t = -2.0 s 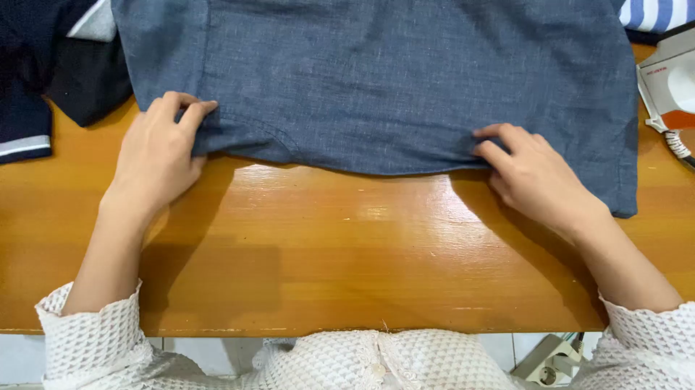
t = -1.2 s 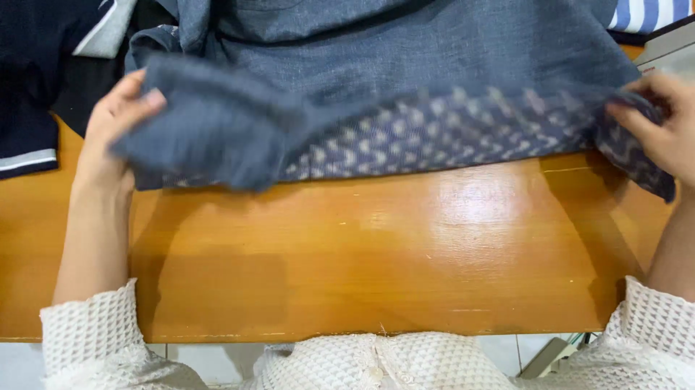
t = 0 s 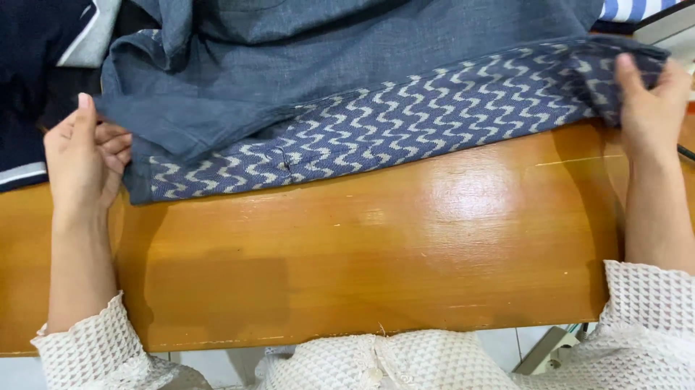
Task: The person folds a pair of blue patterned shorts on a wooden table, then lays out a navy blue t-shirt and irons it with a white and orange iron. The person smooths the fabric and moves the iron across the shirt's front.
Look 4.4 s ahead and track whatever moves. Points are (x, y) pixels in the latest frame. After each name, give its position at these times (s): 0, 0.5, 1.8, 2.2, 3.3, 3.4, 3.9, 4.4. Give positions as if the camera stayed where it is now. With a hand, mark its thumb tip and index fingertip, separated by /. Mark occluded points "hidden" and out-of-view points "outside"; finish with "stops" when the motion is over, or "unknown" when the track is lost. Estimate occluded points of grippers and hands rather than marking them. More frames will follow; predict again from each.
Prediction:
blue garment with white wavy pattern: (369, 76) (379, 77) (364, 95) (362, 100) (350, 100) stops
left hand: (86, 95)/(100, 125) (175, 166)/(174, 139) (152, 177)/(141, 166) (153, 185)/(127, 92) (150, 150)/(156, 79) (162, 143)/(174, 104) (162, 92)/(122, 48) (141, 18)/outside
right hand: (622, 54)/(626, 60) outside (630, 119)/(628, 110) (612, 131)/(615, 118) (585, 110)/(591, 83) (560, 116)/(566, 90) (530, 125)/(524, 109) (526, 125)/(519, 110)

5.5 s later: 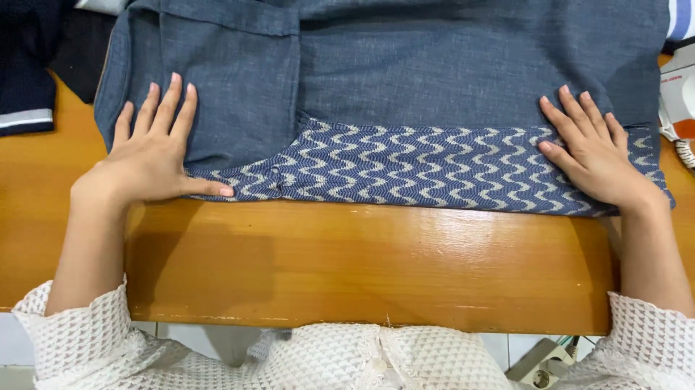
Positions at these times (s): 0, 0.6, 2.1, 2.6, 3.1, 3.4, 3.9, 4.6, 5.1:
blue garment with white wavy pattern: (380, 103) (380, 103) (383, 171) (387, 166) (384, 175) (385, 196) (387, 198) (393, 204) (393, 198)
left hand: (231, 197)/(192, 88) (261, 164)/(254, 99) outside/(157, 20) unknown
right hand: (547, 145)/(542, 103) (505, 159)/(498, 111) (587, 59)/(585, 31) (605, 53)/(609, 43) (621, 98)/(619, 89) (609, 142)/(598, 133) (665, 149)/(635, 136) (493, 138)/(493, 87) (570, 118)/(579, 73)

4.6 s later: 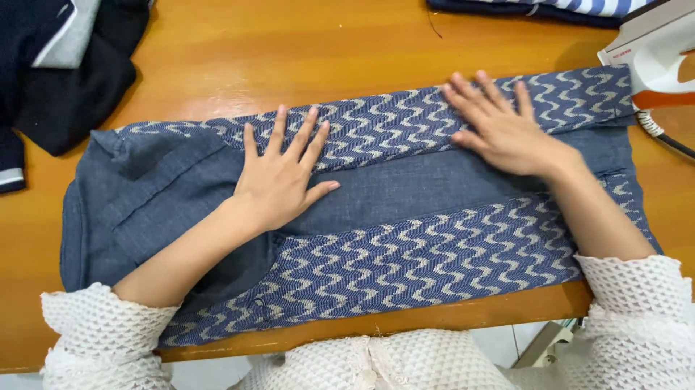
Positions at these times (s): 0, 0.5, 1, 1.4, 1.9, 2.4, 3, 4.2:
blue garment with white wavy pattern: (364, 206) (364, 200) (355, 200) (355, 198) (357, 201) (364, 168) (362, 168) (351, 173)
left hand: (338, 184)/(328, 124) (183, 170)/(176, 128) (195, 163)/(208, 119) (221, 187)/(214, 161) (140, 121)/(117, 109) (113, 59)/(93, 49) (121, 67)/(86, 39) (262, 130)/(263, 105)
right hand: (450, 132)/(445, 84) (519, 107)/(523, 64) (514, 105)/(518, 62) (516, 103)/(521, 61) (548, 86)/(553, 76) (560, 121)/(560, 89) (606, 116)/(591, 113) (585, 53)/(592, 67)

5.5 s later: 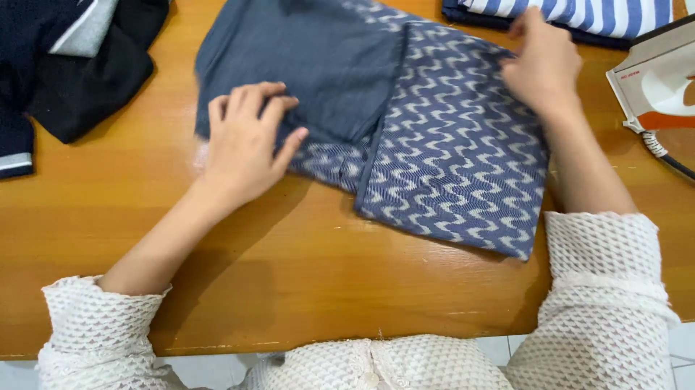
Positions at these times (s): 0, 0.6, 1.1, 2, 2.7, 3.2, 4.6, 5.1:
blue garment with white wavy pattern: (386, 119) (364, 164) (363, 166) (369, 154) (373, 155) (373, 154) (342, 78) (342, 78)
left hand: (304, 132)/(291, 102) (251, 90)/(217, 68) (269, 159)/(242, 151) (298, 116)/(278, 82) (256, 206)/(310, 166) (270, 212)/(314, 202) (323, 106)/(311, 50) (308, 106)/(296, 70)
right hand: (505, 65)/(511, 37) (483, 199)/(484, 193) (452, 130)/(457, 128) (439, 140)/(451, 99) (515, 178)/(450, 164) (476, 185)/(450, 192) (380, 110)/(383, 53) (453, 51)/(462, 14)

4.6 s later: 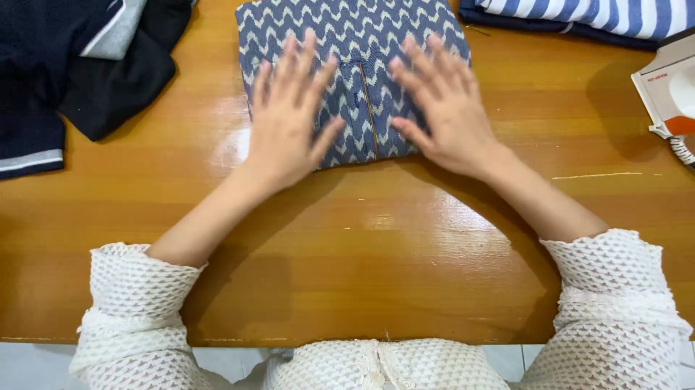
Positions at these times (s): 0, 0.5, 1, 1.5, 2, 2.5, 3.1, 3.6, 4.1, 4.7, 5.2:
blue garment with white wavy pattern: (356, 78) (356, 78) (360, 88) (291, 127) (280, 165) (492, 38) (504, 17) (507, 23) stops
folded stack of striped shirt and navy garment: (581, 17) (581, 17) (586, 10) (521, 25) (538, 56) stops
left hand: (337, 110)/(326, 56) (324, 110)/(312, 75) (289, 110)/(264, 93) (210, 145)/(199, 125) (185, 180)/(187, 160) outside outside outside outside (458, 15)/outside (460, 42)/outside
right hand: (394, 114)/(397, 58) (468, 55)/(477, 18) (503, 22)/(501, 17) (424, 82)/(431, 77) (372, 158)/(387, 146) unknown

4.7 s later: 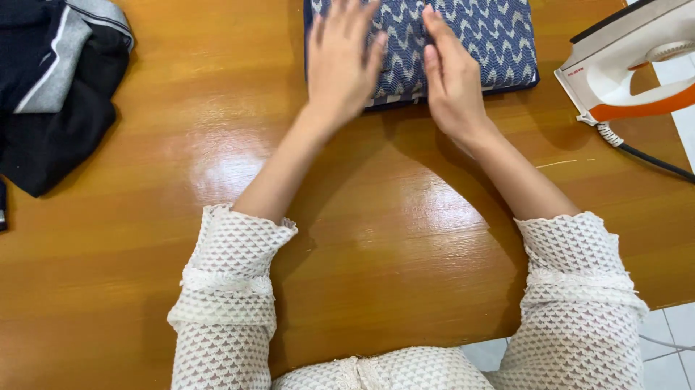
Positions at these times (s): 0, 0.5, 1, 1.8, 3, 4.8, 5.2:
blue garment with white wavy pattern: (415, 41) (415, 41) (415, 41) (433, 47) (514, 15) (504, 1) (504, 1)
folded stack of striped shirt and navy garment: (400, 102) (400, 102) (400, 102) (381, 107) (451, 45) (447, 49) (447, 49)
navy t-shirt with grey trim: (24, 54) (24, 54) (24, 54) (24, 54) (24, 54) outside (218, 162)
left hand: (383, 38)/(374, 1) (390, 62)/(374, 18) (367, 48)/(341, 2) (335, 42)/(322, 16) (339, 65)/(332, 40) (192, 15)/(181, 12) (372, 171)/(377, 113)
right hand: (420, 50)/(417, 15) (476, 38)/(479, 9) (498, 29)/(506, 2) (386, 108)/(366, 71) (478, 55)/(458, 9) (472, 64)/(457, 17) (480, 59)/(476, 17)

